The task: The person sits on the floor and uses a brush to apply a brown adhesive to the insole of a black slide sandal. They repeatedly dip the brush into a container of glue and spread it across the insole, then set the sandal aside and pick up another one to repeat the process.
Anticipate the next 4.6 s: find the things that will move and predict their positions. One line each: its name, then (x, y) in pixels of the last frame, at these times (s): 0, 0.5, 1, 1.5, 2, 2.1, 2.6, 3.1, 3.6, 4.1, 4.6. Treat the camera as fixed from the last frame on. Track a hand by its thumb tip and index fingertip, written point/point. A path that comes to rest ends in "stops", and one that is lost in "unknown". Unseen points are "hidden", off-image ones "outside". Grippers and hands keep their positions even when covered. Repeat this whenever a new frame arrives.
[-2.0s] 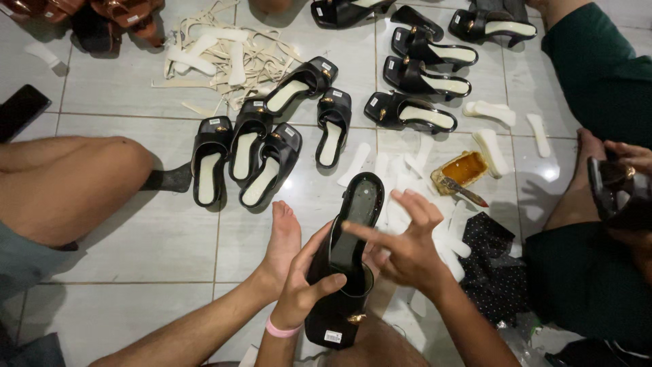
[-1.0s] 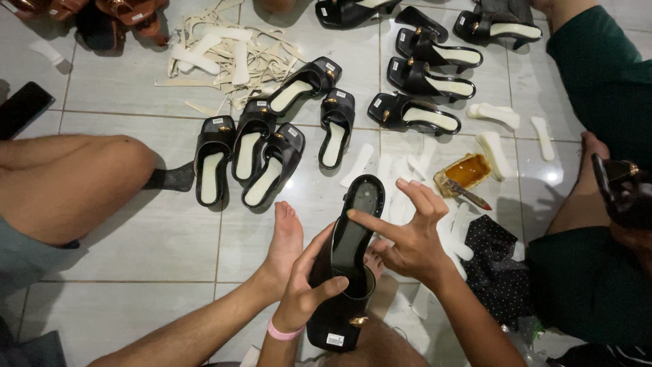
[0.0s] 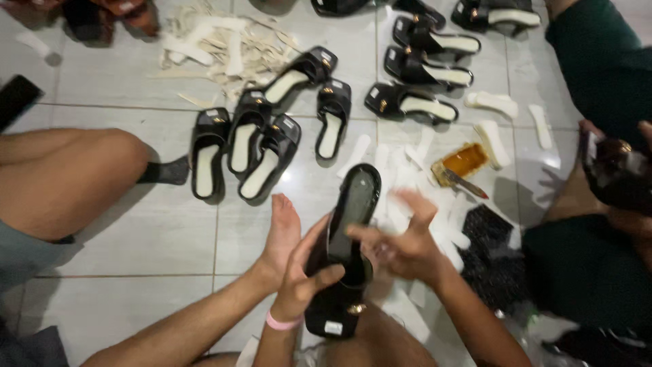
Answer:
black slide sandal with gold ornament: (344, 253) (309, 230) (275, 220) (301, 237) (297, 240) (300, 241) (293, 236) (321, 239) (313, 238) stops
left hand: (339, 271)/(338, 216) (270, 200)/(294, 182) (235, 218)/(283, 190) (271, 227)/(313, 209) (270, 237)/(315, 217) (277, 241)/(317, 217) (265, 233)/(309, 219) (320, 228)/(330, 220) (300, 235)/(312, 218) (304, 236)/(314, 217) (301, 233)/(315, 213)
right hand: (383, 235)/(360, 222) (406, 214)/(382, 190) (470, 232)/(545, 229) (475, 163)/(474, 157) (458, 156)/(475, 155) (458, 154)/(476, 151) (492, 178)/(487, 177) (441, 306)/(398, 247) (352, 255)/(337, 229) (357, 258)/(344, 232) (366, 275)/(347, 246)

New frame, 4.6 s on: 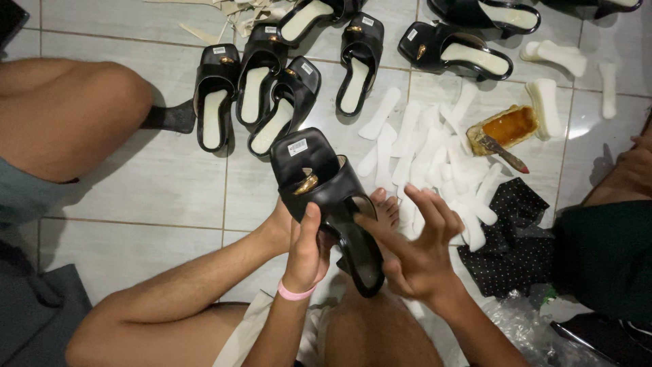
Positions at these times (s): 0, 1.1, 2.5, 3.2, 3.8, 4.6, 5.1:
black slide sandal with gold ornament: (328, 207) (326, 209) (323, 209) (323, 210) (321, 211) (315, 213) (309, 214)
left hand: (314, 200)/(331, 178) (304, 206)/(328, 187) (305, 212)/(331, 192) (297, 208)/(332, 194) (298, 219)/(328, 198) (284, 211)/(322, 196) (276, 208)/(319, 194)
right hand: (383, 251)/(363, 218) (394, 273)/(372, 236) (360, 231)/(349, 204) (398, 256)/(371, 224) (383, 245)/(361, 222) (400, 272)/(372, 256) (401, 280)/(380, 269)

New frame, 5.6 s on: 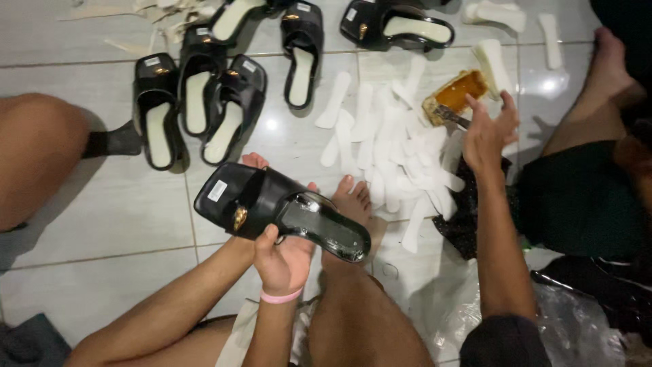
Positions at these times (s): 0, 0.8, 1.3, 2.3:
black slide sandal with gold ornament: (280, 210) (298, 218) (292, 207) (291, 208)
left hand: (271, 227)/(298, 190) (284, 233)/(301, 189) (242, 236)/(281, 171) (251, 261)/(284, 170)
right hand: (479, 107)/(467, 100) (489, 98)/(473, 96) (534, 171)/(513, 148) (332, 231)/(313, 218)

